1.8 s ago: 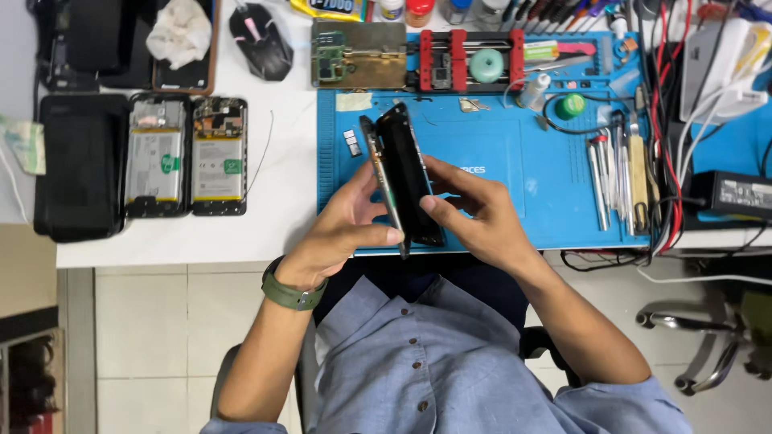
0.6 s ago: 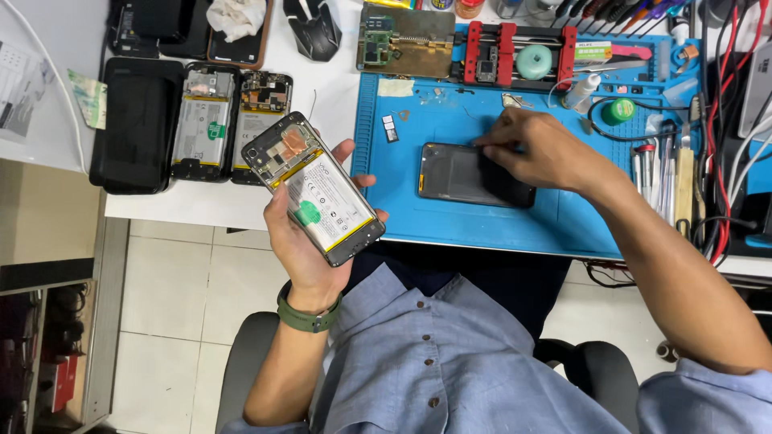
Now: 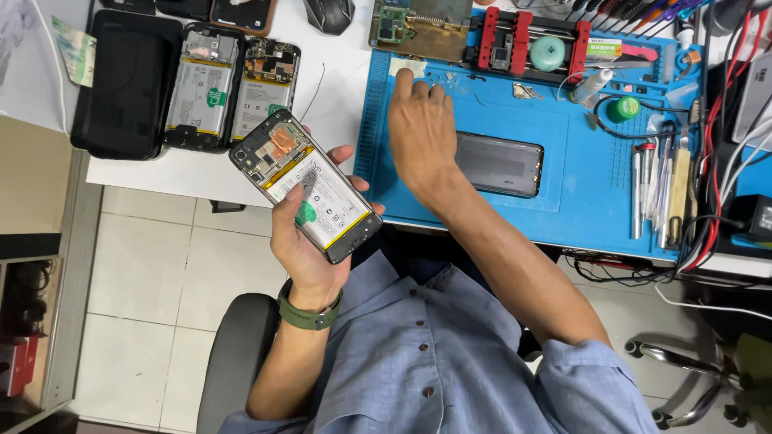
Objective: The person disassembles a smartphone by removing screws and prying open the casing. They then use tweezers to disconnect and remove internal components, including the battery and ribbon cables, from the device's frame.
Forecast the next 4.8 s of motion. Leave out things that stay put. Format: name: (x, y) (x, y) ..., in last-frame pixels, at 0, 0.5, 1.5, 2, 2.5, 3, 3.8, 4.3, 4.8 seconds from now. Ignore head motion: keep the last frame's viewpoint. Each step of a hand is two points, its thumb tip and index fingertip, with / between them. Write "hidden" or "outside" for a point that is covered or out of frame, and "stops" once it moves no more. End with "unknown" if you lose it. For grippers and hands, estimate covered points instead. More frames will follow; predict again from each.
opened smartphone with exposed battery: (306, 187) (290, 199) (352, 206) (480, 215) (474, 188) (479, 182) (470, 183) stops
black phone back cover: (487, 163) (487, 163) (477, 153) (412, 103) (418, 104) stops
small SIM card tray: (406, 109) (417, 110) (474, 155) (415, 105) stops
silver screwdriver with dark tip: (636, 194) (636, 194) (636, 194) (636, 194) (636, 194) (636, 194) (636, 194) (640, 175) hidden
red-capped precision screwdriver: (647, 180) (647, 180) (647, 180) (647, 180) (646, 172) (646, 165) (575, 179) (654, 190) (662, 168)
left hand: (298, 190)/(309, 143) (284, 205)/(295, 158) (305, 207)/(345, 148) (497, 246)/(441, 164) (471, 220)/(436, 145) (469, 215)/(435, 139) (502, 284)/(514, 223) (501, 287)/(515, 226) (502, 278)/(513, 223)
right hand: (416, 118)/(408, 86) (435, 118)/(423, 89) (489, 190)/(494, 125) (432, 137)/(437, 74) (647, 149)/(651, 135) (641, 178)/(660, 148) (559, 171)/(587, 140) (634, 195)/(660, 170) (664, 170)/(668, 152)

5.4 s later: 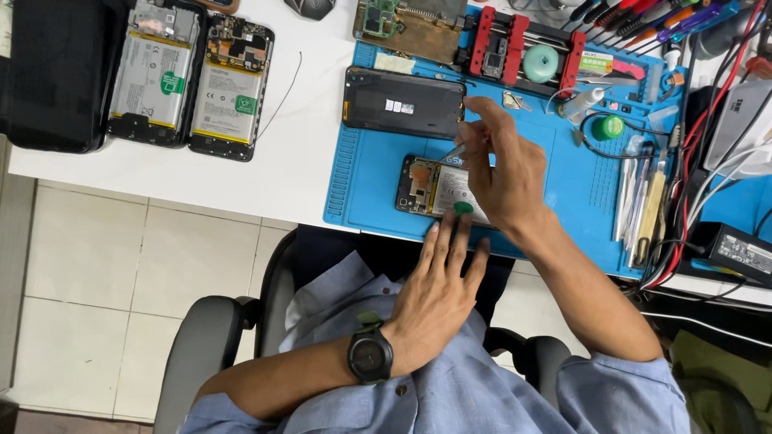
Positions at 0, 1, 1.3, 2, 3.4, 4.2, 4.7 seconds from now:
red-capped precision screwdriver: (461, 147) (460, 144) (452, 148) (456, 142) (512, 133) (468, 171) (461, 182)
left hand: (468, 272)/(486, 238) (474, 284)/(486, 239) (471, 279)/(486, 239) (472, 286)/(487, 240) (423, 101)/(427, 98) (474, 272)/(475, 228) (471, 275)/(469, 226)
right hand: (474, 130)/(471, 104) (447, 138)/(440, 120) (456, 144)/(440, 102) (461, 153)/(443, 115) (523, 122)/(525, 129) (470, 162)/(474, 171) (462, 169)/(468, 178)

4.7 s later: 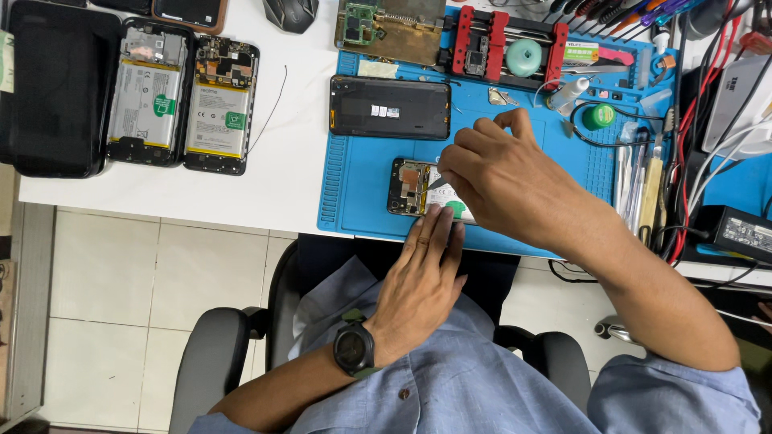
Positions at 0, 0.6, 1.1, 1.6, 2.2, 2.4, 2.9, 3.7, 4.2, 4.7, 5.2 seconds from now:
red-capped precision screwdriver: (443, 181) (412, 180) (415, 179) (422, 177) (423, 175) (425, 175) (437, 183) (437, 199) (422, 197) (424, 191) hidden
left hand: (466, 273)/(460, 225) (461, 283)/(461, 224) (465, 288)/(466, 229) (450, 269)/(448, 217) (458, 267)/(463, 200) (466, 267)/(454, 202) (418, 191)/(415, 181) (391, 142)/(415, 119) (422, 260)/(437, 253) (444, 267)/(449, 248) (419, 208)/(409, 189)
right hand: (445, 168)/(453, 177) (402, 183)/(434, 174) (410, 181)/(456, 178) (417, 174)/(427, 165) (432, 181)/(419, 163) (428, 180)/(417, 164) (440, 171)/(446, 173) (443, 182)/(456, 198) (425, 196)/(419, 186) (421, 207)/(417, 179) (398, 190)/(416, 168)

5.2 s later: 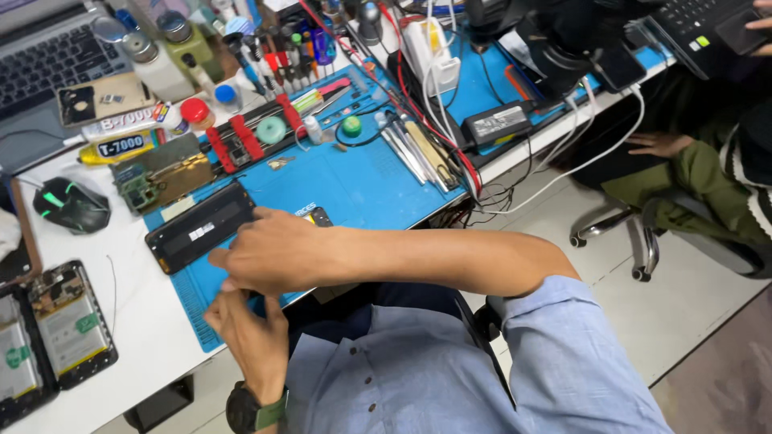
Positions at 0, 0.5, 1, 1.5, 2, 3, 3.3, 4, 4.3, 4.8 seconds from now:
red-capped precision screwdriver: hidden hidden hidden hidden (295, 240) (287, 250) (288, 250) (284, 247) (320, 218) (354, 191)
thin metal bracket strip: hidden hidden hidden hidden hidden hidden hidden (265, 267) (198, 228) (213, 220)
left hand: (265, 288)/(249, 281) (261, 287)/(248, 293) (271, 292)/(248, 284) (271, 288)/(254, 274) (260, 292)/(270, 279) (181, 248)/(189, 208) (179, 233)/(183, 204) (269, 287)/(235, 241) (225, 244)/(135, 197) (228, 242)/(185, 189)
right hand: (228, 290)/(235, 264) (229, 283)/(243, 265) (240, 285)/(259, 269) (300, 261)/(264, 270) (308, 231)/(298, 235) (300, 241)/(293, 245) (301, 238)/(295, 240) (298, 237)/(288, 241) (334, 209)/(330, 210) (356, 179)/(362, 173)

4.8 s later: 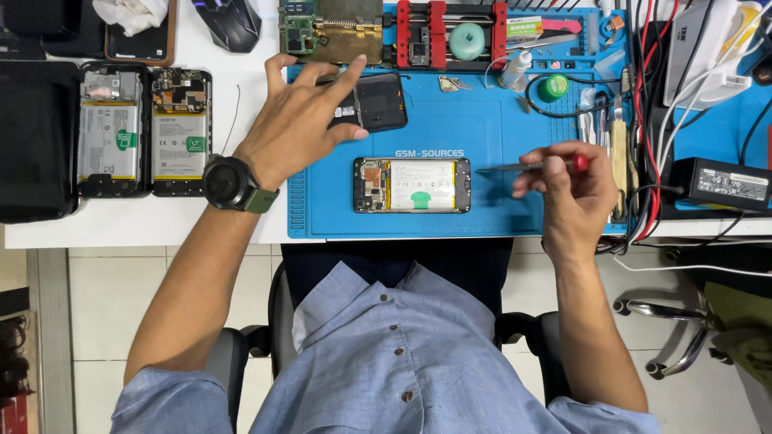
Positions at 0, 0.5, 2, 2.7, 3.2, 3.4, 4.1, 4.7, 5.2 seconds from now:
red-capped precision screwdriver: (534, 166) (520, 140) hidden (421, 160) (436, 156) (429, 155) (434, 156) (423, 151) (424, 152)
left hand: (366, 139)/(361, 58) (410, 217)/(426, 148) (449, 289)/(434, 230) (445, 287)/(432, 230) (449, 267)/(454, 228) (452, 259)/(458, 225) (450, 272)/(461, 237) (415, 264)/(438, 240) (437, 278)/(438, 240)
right hand: (553, 158)/(555, 151) (538, 128)/(557, 88) (412, 155)/(399, 131) (410, 139)/(410, 141) (438, 146)/(463, 159) (428, 150)/(458, 175) (442, 151)/(454, 150) (410, 133)/(415, 125) (429, 149)/(405, 116)

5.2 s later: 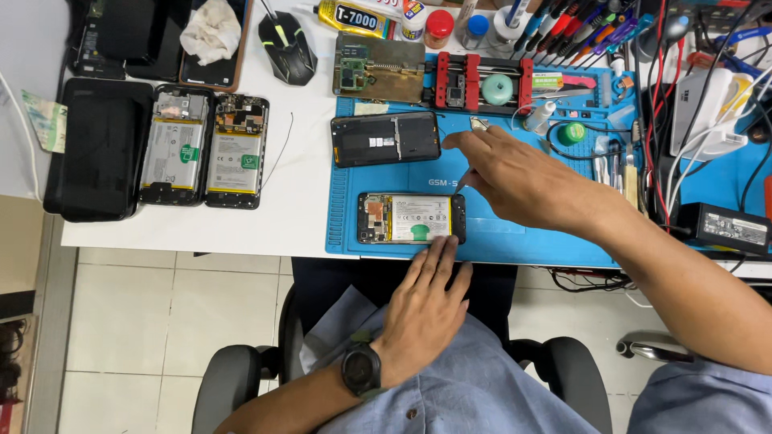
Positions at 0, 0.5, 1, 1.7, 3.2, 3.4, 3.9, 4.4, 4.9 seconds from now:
red-capped precision screwdriver: (463, 182) (467, 185) (474, 188) (490, 188) (476, 197) (476, 195) (478, 194) (470, 194) (479, 181)
left hand: (466, 300)/(470, 263) (465, 275)/(465, 251) (459, 195)/(466, 175) (432, 202)/(464, 177) (478, 292)/(473, 248) (478, 291)/(473, 248) (474, 293)/(472, 247) (469, 292)/(477, 247) (479, 313)/(478, 248)
right hand: (468, 179)/(447, 149) (466, 181)/(461, 166) (483, 186)/(485, 189) (506, 181)/(500, 187) (502, 197)/(497, 202) (498, 199)/(497, 204) (499, 182)/(515, 195) (502, 175)/(507, 189) (457, 189)/(463, 157)

